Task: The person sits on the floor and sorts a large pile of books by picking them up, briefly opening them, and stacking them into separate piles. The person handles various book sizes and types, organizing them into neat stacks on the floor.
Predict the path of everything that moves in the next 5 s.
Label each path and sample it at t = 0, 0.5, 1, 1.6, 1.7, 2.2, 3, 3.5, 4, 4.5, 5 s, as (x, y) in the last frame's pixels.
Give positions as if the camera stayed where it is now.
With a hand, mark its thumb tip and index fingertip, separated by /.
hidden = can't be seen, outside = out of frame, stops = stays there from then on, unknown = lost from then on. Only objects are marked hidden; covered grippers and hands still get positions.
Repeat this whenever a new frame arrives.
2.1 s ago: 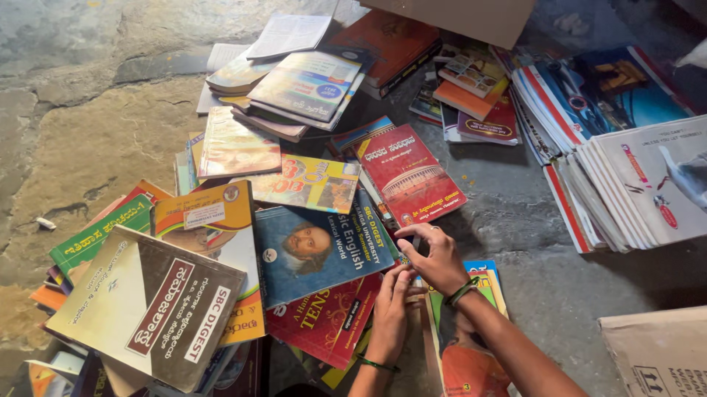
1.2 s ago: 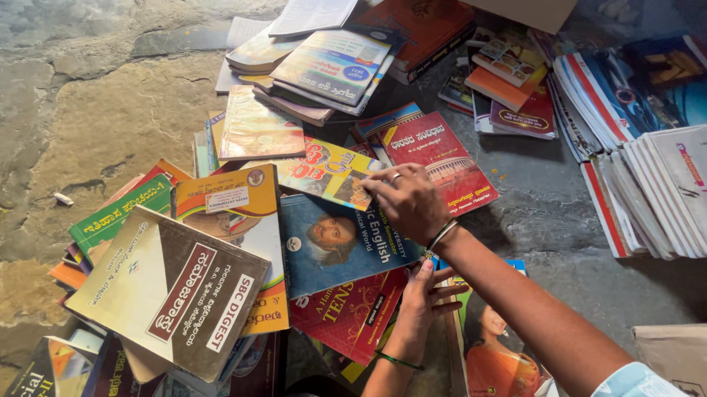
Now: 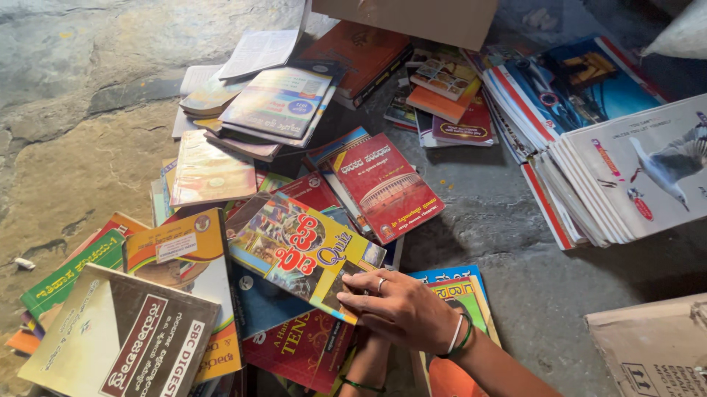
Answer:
yellow Quiz book: (304, 251) (308, 258) (291, 259) stops
bunch of blue and white booklets: (279, 103) (279, 103) (279, 103) (279, 103) (279, 103) (279, 103) (289, 121) (393, 206) (392, 224) (413, 303) (389, 214)
left hand: (382, 305)/(392, 289) (365, 294)/(389, 281) (408, 310)/(403, 288) (423, 315)/(422, 287) (426, 308)/(423, 282) (423, 300)/(420, 275) (411, 298)/(405, 271) (386, 290)/(394, 273) (379, 295)/(377, 276) (385, 304)/(371, 290) (340, 232)/(335, 228)
right hand: (360, 323)/(342, 297) (434, 236)/(443, 204) (432, 230)/(443, 204) (440, 234)/(443, 207) (436, 230)/(439, 201) (372, 202)/(371, 182) (310, 148)/(310, 150) (453, 233)/(442, 226) (476, 280)/(462, 253) (457, 301)/(455, 266) (461, 250)/(473, 221)

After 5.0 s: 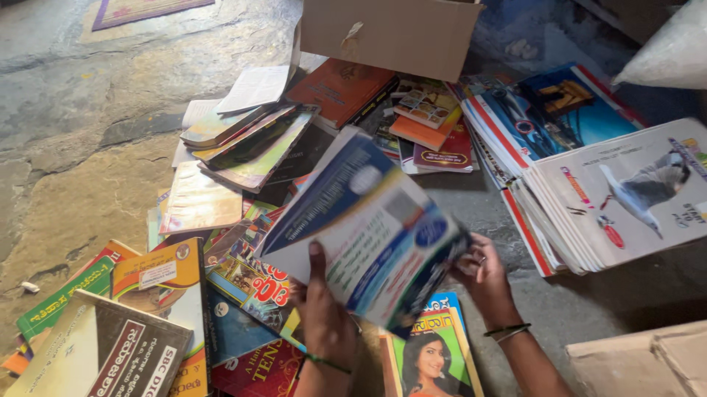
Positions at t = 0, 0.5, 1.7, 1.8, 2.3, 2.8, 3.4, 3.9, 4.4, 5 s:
bunch of blue and white booklets: (370, 232) (373, 228) (343, 219) (344, 219) (341, 215) (335, 229) (310, 231) (316, 226) (278, 212) (371, 238)
white and blue booklet with green oval: (256, 88) (256, 88) (261, 79) (262, 79) (261, 81) (341, 124) (404, 203) (418, 149) (370, 210) (398, 247)
left hand: (318, 251)/(316, 246) (330, 265)/(298, 240) (359, 271)/(352, 248) (362, 271)/(356, 249) (349, 268)/(356, 247) (296, 262)/(330, 246) (285, 258)/(318, 240) (289, 259)/(317, 240) (284, 260)/(315, 238) (328, 275)/(311, 236)
right hand: (445, 267)/(458, 237) (433, 241)/(432, 232) (288, 95)/(297, 62) (285, 84)/(297, 57) (291, 43)/(287, 49) (466, 96)/(456, 97) (445, 212)/(456, 199) (474, 149)/(467, 130) (395, 175)/(376, 158) (386, 240)/(417, 211)

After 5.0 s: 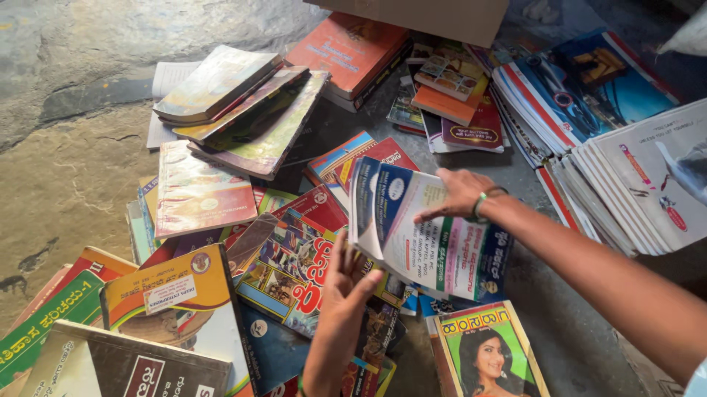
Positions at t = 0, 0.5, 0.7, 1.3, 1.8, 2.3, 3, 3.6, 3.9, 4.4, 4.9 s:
bunch of blue and white booklets: (414, 226) (420, 182) (456, 209) (459, 252) (458, 286) (594, 115) (693, 148) (604, 74) (583, 84) (587, 95) (587, 95)
white and blue booklet with green oval: (442, 234) (449, 201) (468, 217) (466, 258) (464, 292) (594, 115) (694, 141) (609, 71) (589, 82) (591, 93) (591, 93)
bunch of books with small orange book and red Good News book: (458, 116) (458, 116) (458, 116) (458, 116) (458, 116) (458, 116) (458, 116) (458, 116) (458, 116) (458, 116) (439, 106)
left hand: (379, 273)/(345, 226) (417, 267)/(400, 242) (434, 281)/(424, 250) (428, 301)/(440, 256) (442, 302)/(450, 274) (407, 268)/(398, 244) (392, 266)/(399, 248) (385, 268)/(393, 251) (387, 274)/(397, 260) (392, 276)/(402, 263) (396, 270)/(408, 260)
right hand: (418, 225)/(443, 191) (480, 183)/(485, 178) (495, 188)/(487, 179) (462, 271)/(439, 223) (490, 299)/(458, 284) (672, 73)/(675, 51) (671, 177)/(682, 163) (607, 89)/(603, 82) (573, 93)/(568, 88) (506, 107)/(507, 112) (476, 121)/(478, 130)

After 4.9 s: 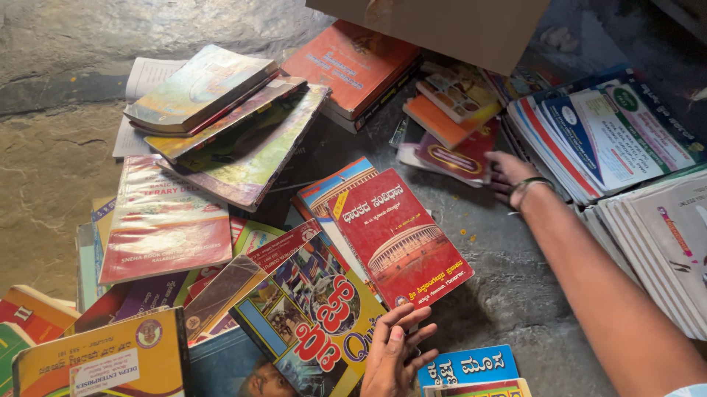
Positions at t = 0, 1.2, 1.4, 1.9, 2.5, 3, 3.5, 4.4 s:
bunch of books with small orange book and red Good News book: (453, 138) (412, 185) (411, 245) stops
green cookbook with food photos: (458, 93) (437, 111) (437, 111) (437, 114) (428, 108) (401, 191) stops
book with woman in orange on cover: (528, 84) (528, 84) (528, 84) (528, 84) (528, 84) (523, 84) (518, 87) (580, 253)
left hand: (395, 325)/(408, 309) (387, 315)/(401, 297) (384, 318)/(401, 295) (392, 325)/(407, 301) (396, 316)/(417, 299) (394, 316)/(412, 299) (401, 321)/(422, 302) (375, 308)/(408, 294)
right hand: (488, 152)/(488, 162) (471, 203)/(460, 208) (470, 219)/(477, 230) (477, 148)/(481, 98) (475, 127)/(461, 109) (504, 142)/(499, 129) (491, 140)/(505, 113) (654, 164)/(638, 136)

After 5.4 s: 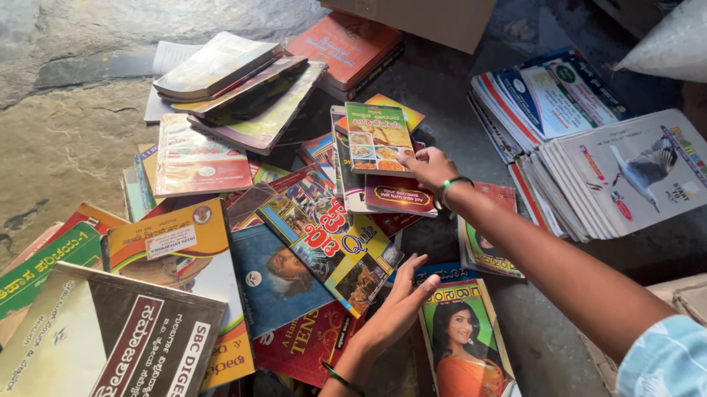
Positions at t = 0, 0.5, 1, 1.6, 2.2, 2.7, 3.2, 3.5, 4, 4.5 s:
green cookbook with food photos: (380, 139) (436, 233) (477, 352) (475, 359) (469, 383) (469, 383) (469, 383) hidden hidden hidden
book with woman in orange on cover: (490, 229) (490, 229) (490, 229) (490, 229) (491, 222) (533, 241) (498, 341) (468, 346) stops
left hand: (433, 279)/(425, 257) (412, 272)/(413, 264) (423, 304)/(400, 284) (452, 339)/(398, 305) (444, 317)/(402, 285) (405, 280)/(422, 271) (451, 321)/(446, 314) (432, 328)/(419, 317) (428, 338)/(414, 332) (417, 309)/(412, 310)
right hand: (398, 158)/(414, 161) (474, 267)/(465, 255) (520, 384)/(501, 370) (468, 347)/(474, 323) (499, 267)/(482, 226) (575, 196)/(575, 199) (476, 264)/(467, 266) (476, 262)/(464, 261) (447, 270)/(443, 255) (404, 244)/(399, 241)

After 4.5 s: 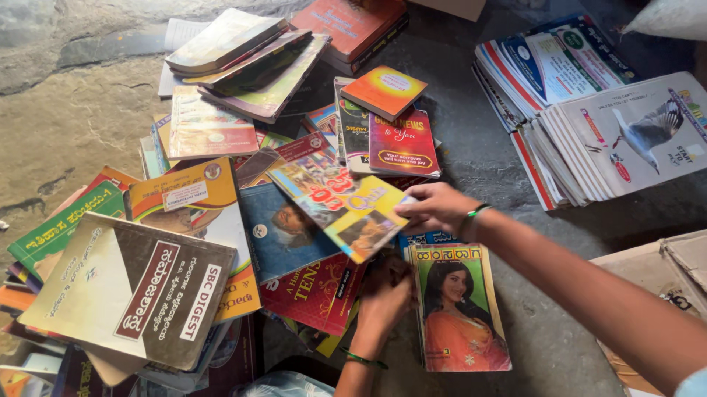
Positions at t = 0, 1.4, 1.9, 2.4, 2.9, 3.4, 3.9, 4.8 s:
yellow Quiz book: (342, 204) (495, 241) (462, 296) hidden hidden hidden hidden hidden
book with woman in orange on cover: (460, 307) (463, 302) (372, 256) (458, 308) (452, 310) (483, 279) (448, 291) (455, 264)
blue book with white title: (433, 237) (433, 237) (433, 237) (433, 237) (433, 237) (491, 213) (453, 241) (442, 187)
left hand: (415, 269)/(411, 271) (451, 271)/(419, 261) (335, 242)/(330, 219) (440, 274)/(420, 264) (445, 286)/(392, 276) (478, 300)/(437, 250) (453, 299)/(402, 233) (445, 261)/(417, 264)
right hand: (403, 209)/(400, 207) (517, 289)/(509, 269) (491, 325)/(489, 315) (496, 269)/(500, 267) (470, 286)/(464, 282) (482, 291)/(487, 242) (444, 306)/(453, 260) (470, 274)/(467, 258)

